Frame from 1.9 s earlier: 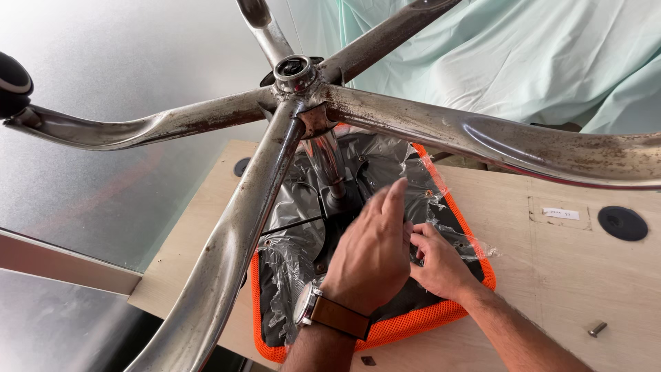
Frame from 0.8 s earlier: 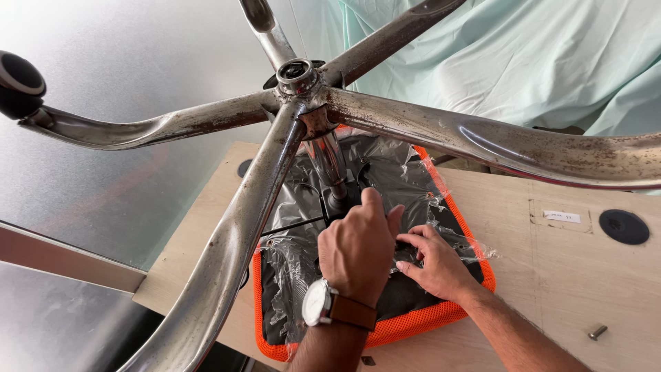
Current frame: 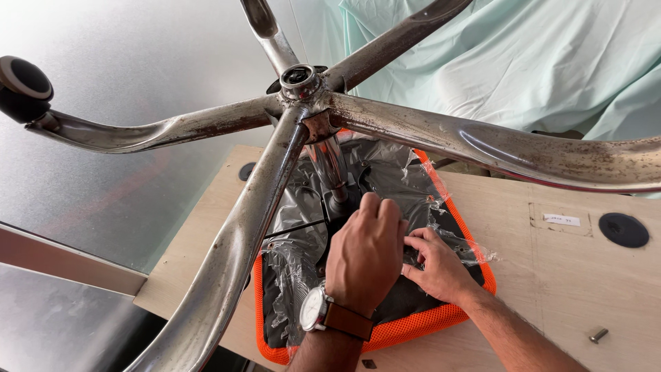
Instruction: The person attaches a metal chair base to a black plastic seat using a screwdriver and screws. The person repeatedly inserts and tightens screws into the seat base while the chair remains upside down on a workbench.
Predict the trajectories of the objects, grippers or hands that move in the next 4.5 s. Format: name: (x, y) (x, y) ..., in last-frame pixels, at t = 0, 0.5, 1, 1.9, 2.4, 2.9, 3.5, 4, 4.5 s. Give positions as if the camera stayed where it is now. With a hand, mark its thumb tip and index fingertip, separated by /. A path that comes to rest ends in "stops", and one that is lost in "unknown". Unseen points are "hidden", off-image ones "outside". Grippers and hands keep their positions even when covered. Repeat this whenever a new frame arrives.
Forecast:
left hand: (407, 220)/(390, 220) (399, 227)/(387, 225) (405, 232)/(378, 226) (396, 225)/(369, 230) (387, 234)/(362, 232) (387, 238)/(360, 236) (390, 235)/(371, 209) (397, 239)/(390, 211) (417, 225)/(411, 211)

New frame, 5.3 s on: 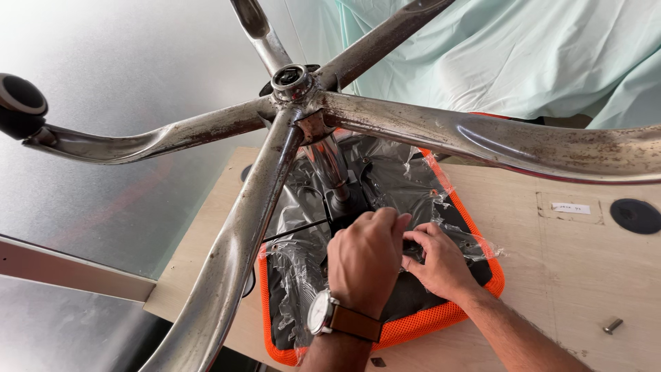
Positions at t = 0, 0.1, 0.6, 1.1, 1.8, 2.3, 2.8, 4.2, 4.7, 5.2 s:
screwdriver with black handle and silver cap: hidden (397, 223) (392, 227) (374, 225) (371, 233) (362, 238) (361, 237) (376, 226) (378, 228) (383, 241)
small metal screw: hidden hidden hidden (395, 242) (396, 243) (393, 242) (396, 241) hidden hidden (452, 271)
left hand: (409, 214)/(395, 222) (412, 228)/(385, 214) (398, 234)/(390, 218) (386, 230)/(372, 212) (384, 241)/(371, 223) (376, 243)/(360, 228) (376, 243)/(359, 229) (388, 234)/(372, 220) (390, 235)/(374, 220) (394, 247)/(378, 232)
right hand: (401, 262)/(402, 236) (402, 261)/(409, 238) (403, 248)/(413, 242) (393, 251)/(405, 232) (393, 252)/(410, 243) (402, 248)/(400, 240) (397, 246)/(412, 240) (395, 247)/(407, 238) (418, 258)/(417, 248) (457, 279)/(456, 264)

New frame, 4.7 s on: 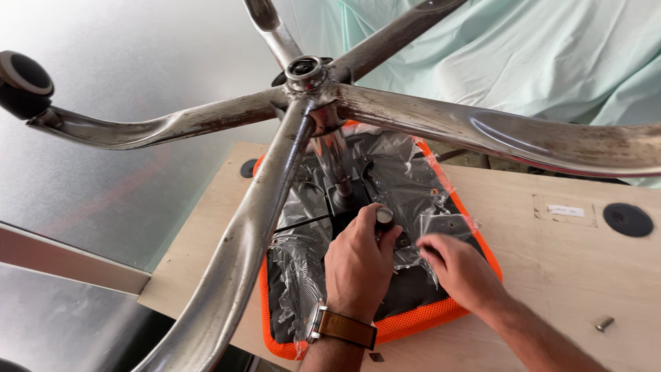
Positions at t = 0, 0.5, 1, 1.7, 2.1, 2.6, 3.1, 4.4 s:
screwdriver with black handle and silver cap: (384, 220) (390, 233) (362, 268) (412, 264) (414, 256) (417, 254) (413, 251) (409, 253)
small metal screw: hidden (454, 267) (458, 273) (450, 268) (452, 267) (466, 262) (450, 264) (448, 267)
left hand: (397, 228)/(381, 212) (401, 239)/(385, 224) (374, 268)/(359, 257) (426, 270)/(408, 254) (429, 258)/(412, 246) (432, 260)/(416, 245) (430, 256)/(412, 242) (425, 259)/(411, 244)
right hand: (421, 253)/(420, 243) (459, 274)/(458, 260) (455, 275)/(456, 270) (449, 273)/(451, 267) (456, 275)/(456, 269) (466, 267)/(462, 255) (452, 271)/(449, 262) (453, 272)/(446, 262)

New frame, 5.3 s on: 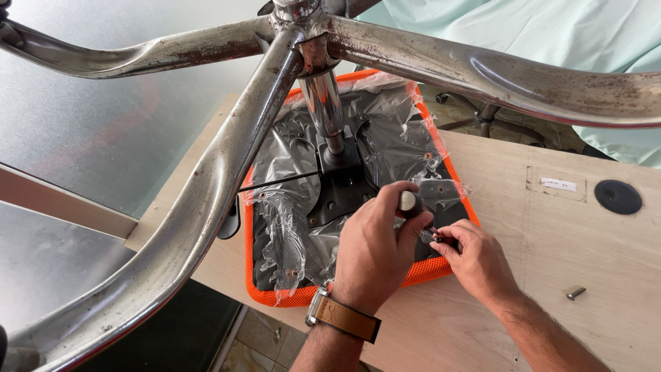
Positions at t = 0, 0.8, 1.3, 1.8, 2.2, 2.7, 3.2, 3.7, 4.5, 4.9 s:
screwdriver with black handle and silver cap: (410, 207) (432, 204) (442, 210) (442, 186) (452, 170) (452, 173) (457, 172) (456, 177) (453, 185) (463, 199)
left hand: (428, 213)/(412, 191) (448, 215)/(434, 189) (456, 223)/(445, 193) (472, 197)/(453, 160) (479, 189)/(469, 155) (477, 189)/(464, 154) (475, 186)/(470, 151) (474, 182)/(479, 147) (453, 191)/(455, 153) (454, 202)/(480, 160)
right hand: (433, 244)/(438, 235) (434, 245)/(438, 238) (436, 245)/(442, 240) (434, 248)/(441, 242) (439, 250)/(444, 248) (442, 248)/(446, 248) (438, 249)/(451, 252) (440, 252)/(449, 252) (439, 252)/(439, 246) (441, 252)/(444, 249)

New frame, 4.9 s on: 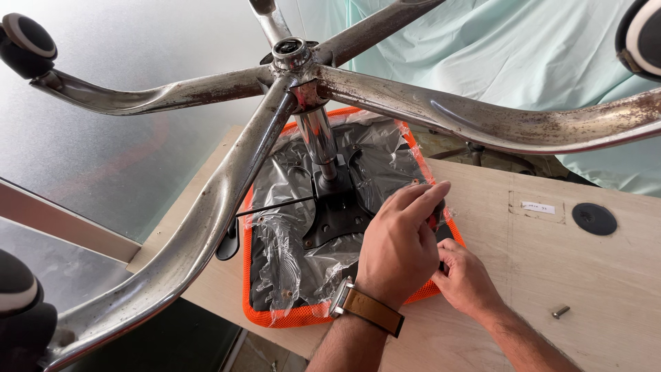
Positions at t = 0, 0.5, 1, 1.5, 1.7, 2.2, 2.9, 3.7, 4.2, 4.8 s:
screwdriver with black handle and silver cap: (432, 217) (422, 215) (416, 210) (411, 212) (419, 213) (416, 214) (409, 210) (334, 299) (344, 287) (337, 294)
small metal screw: hidden hidden hidden hidden hidden (428, 266) hidden hidden hidden (427, 251)
left hand: (425, 220)/(444, 183) (431, 213)/(432, 176) (422, 213)/(422, 184) (417, 215)/(408, 175) (425, 217)/(424, 185) (426, 215)/(426, 177) (407, 214)/(414, 177) (420, 256)/(417, 254) (421, 260)/(414, 256) (431, 259)/(409, 254)
right hand: (427, 268)/(429, 265) (444, 252)/(438, 229) (440, 249)/(440, 230) (436, 275)/(436, 254) (436, 276)/(434, 264) (427, 281)/(426, 267) (431, 267)/(430, 245) (428, 272)/(430, 249) stops

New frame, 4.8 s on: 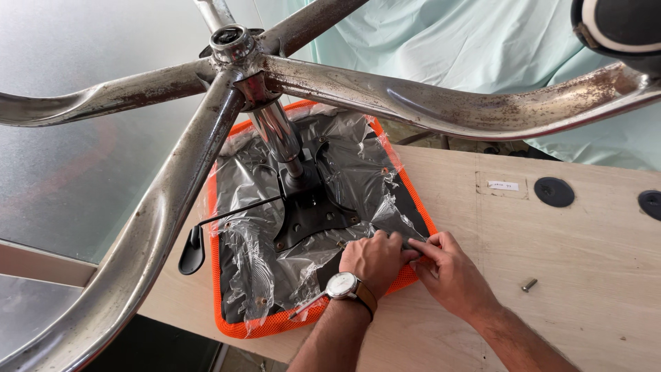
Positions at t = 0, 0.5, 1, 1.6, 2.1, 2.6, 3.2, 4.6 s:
screwdriver with black handle and silver cap: (319, 297) (321, 291) (309, 278) (314, 297) (309, 294) (315, 278) hidden (389, 197)
left hand: (412, 253)/(390, 249) (405, 250)/(392, 251) (398, 254)/(396, 248) (400, 230)/(387, 238) (402, 247)/(390, 247) (397, 251)/(393, 248) (382, 243)/(378, 206) (400, 200)/(390, 170)
right hand: (413, 267)/(409, 239) (416, 262)/(412, 248) (417, 266)/(414, 251) (419, 259)/(420, 255) (403, 273)/(402, 265) (403, 272)/(403, 268) (403, 259)/(404, 246) (404, 257)/(406, 253)

